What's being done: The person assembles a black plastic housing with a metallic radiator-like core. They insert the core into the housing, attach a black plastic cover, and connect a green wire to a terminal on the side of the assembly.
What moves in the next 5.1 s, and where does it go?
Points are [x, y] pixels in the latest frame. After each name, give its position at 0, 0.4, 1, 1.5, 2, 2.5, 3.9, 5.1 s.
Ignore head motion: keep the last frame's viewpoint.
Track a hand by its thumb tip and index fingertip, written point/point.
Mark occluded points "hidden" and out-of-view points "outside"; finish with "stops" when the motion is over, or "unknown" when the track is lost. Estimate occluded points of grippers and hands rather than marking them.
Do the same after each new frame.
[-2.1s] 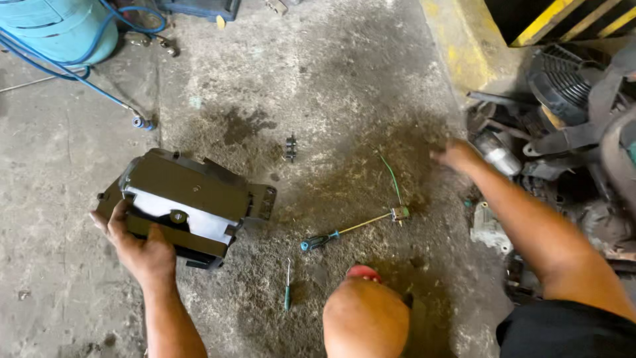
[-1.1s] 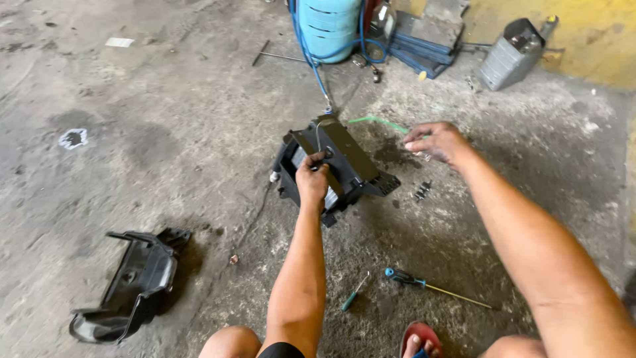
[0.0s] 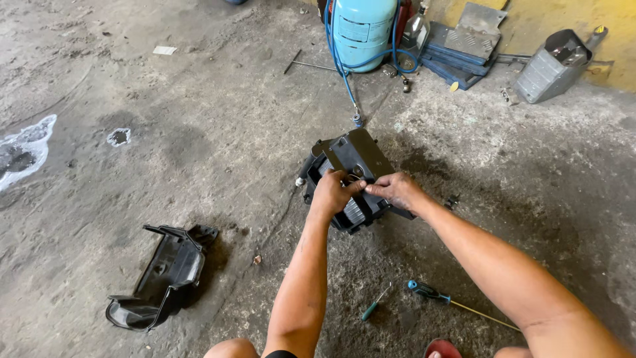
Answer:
metal thermostat switch with green wire: [425, 214] [425, 241] [425, 231] [426, 232] [422, 236] [420, 240] hidden [508, 195]
left hand: [362, 183]/[346, 181] [364, 178]/[342, 174] [361, 192]/[367, 160] [365, 161]/[355, 164] [338, 154]/[338, 166] [348, 177]/[348, 164] [355, 180]/[333, 160] [353, 193]/[342, 159]
right hand: [368, 191]/[372, 194] [372, 184]/[374, 193] [374, 190]/[376, 196] [378, 194]/[379, 200] [384, 190]/[381, 199] [388, 187]/[390, 200] [408, 161]/[395, 151] [395, 169]/[389, 168]

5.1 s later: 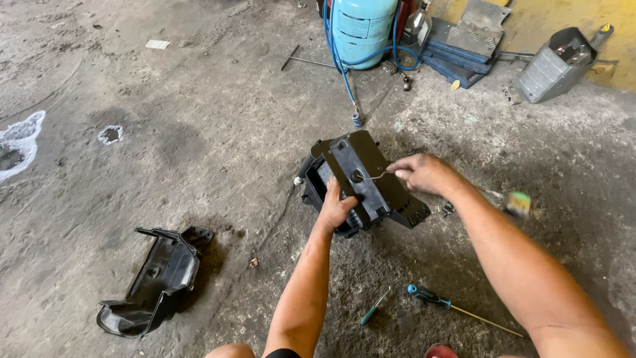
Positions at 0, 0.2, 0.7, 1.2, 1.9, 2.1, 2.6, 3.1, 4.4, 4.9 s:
metal thermostat switch with green wire: [517, 204] [501, 181] [465, 187] [439, 200] [416, 170] [415, 170] [418, 173] [412, 169] [407, 161] [409, 151]
left hand: [356, 199]/[345, 165] [356, 201]/[343, 166] [335, 188]/[342, 198] [319, 192]/[322, 201] [316, 216]/[316, 223] [318, 214]/[317, 219] [299, 218]/[309, 224] [288, 213]/[297, 222] [286, 205]/[287, 216] [278, 184]/[293, 182]
right hand: [400, 176]/[393, 174] [385, 169]/[379, 166] [364, 182]/[368, 181] [349, 197]/[333, 189] [317, 212]/[326, 207] [316, 212]/[335, 210] [313, 207]/[330, 208] [307, 202]/[326, 206] [304, 213]/[324, 213] [305, 191]/[317, 188]

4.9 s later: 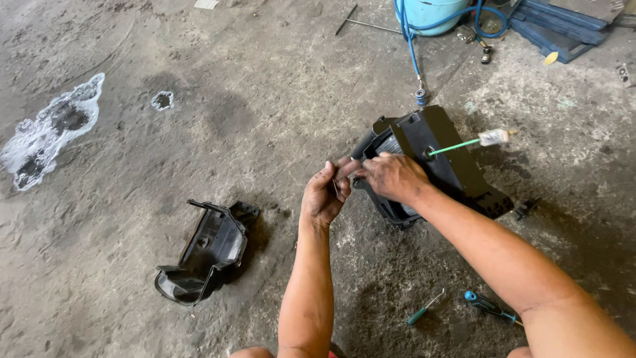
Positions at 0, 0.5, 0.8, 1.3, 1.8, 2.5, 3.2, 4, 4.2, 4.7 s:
black plastic housing with metal finned core: [425, 165] [417, 168] [419, 170] [416, 171] stops
metal thermostat switch with green wire: [491, 137] [465, 137] [468, 140] [461, 136] [462, 141] [463, 146] [464, 155] [458, 161] [457, 157] [448, 147]
left hand: [329, 164]/[346, 162] [347, 170]/[347, 159] [360, 185]/[356, 166] [356, 184]/[356, 178] [355, 186]/[353, 176] [317, 168]/[334, 194] [353, 179]/[353, 180] [345, 168]/[350, 185] [350, 172]/[353, 180] [328, 171]/[349, 182]
right hand: [357, 173]/[370, 170] [373, 179]/[370, 182] [372, 183]/[372, 183] [370, 183]/[368, 185] [370, 186]/[366, 184] [371, 188]/[367, 187] [373, 197]/[366, 189] [362, 189]/[369, 195] [364, 190]/[367, 193] [362, 198]/[369, 200]

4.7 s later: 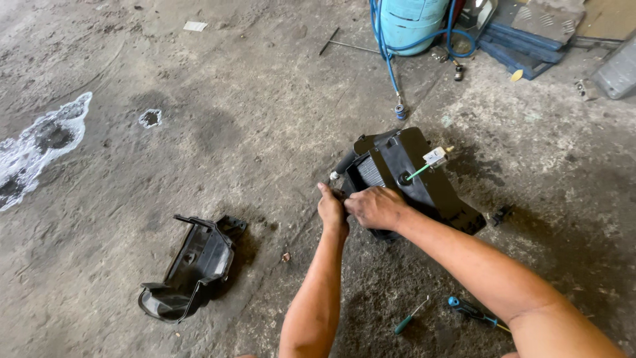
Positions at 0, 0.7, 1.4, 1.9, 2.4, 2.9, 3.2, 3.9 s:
black plastic housing with metal finned core: [401, 181] [403, 177] [399, 177] [402, 179] [403, 178] [403, 179] [404, 186] [420, 192]
metal thermostat switch with green wire: [433, 157] [441, 153] [437, 156] [450, 167] [436, 164] [431, 166] [444, 176] [475, 199]
left hand: [319, 183]/[341, 193] [326, 177]/[340, 168] [310, 179]/[339, 175] [347, 186]/[348, 187] [346, 201]/[339, 185] [347, 204]/[345, 194] [354, 198]/[353, 194] [397, 192]/[396, 192]
right hand: [353, 208]/[360, 211] [347, 190]/[338, 179] [356, 186]/[352, 184] [356, 187]/[353, 180] [359, 191]/[354, 190] [361, 201]/[361, 201] [408, 180]/[416, 147] [480, 210]/[475, 200]

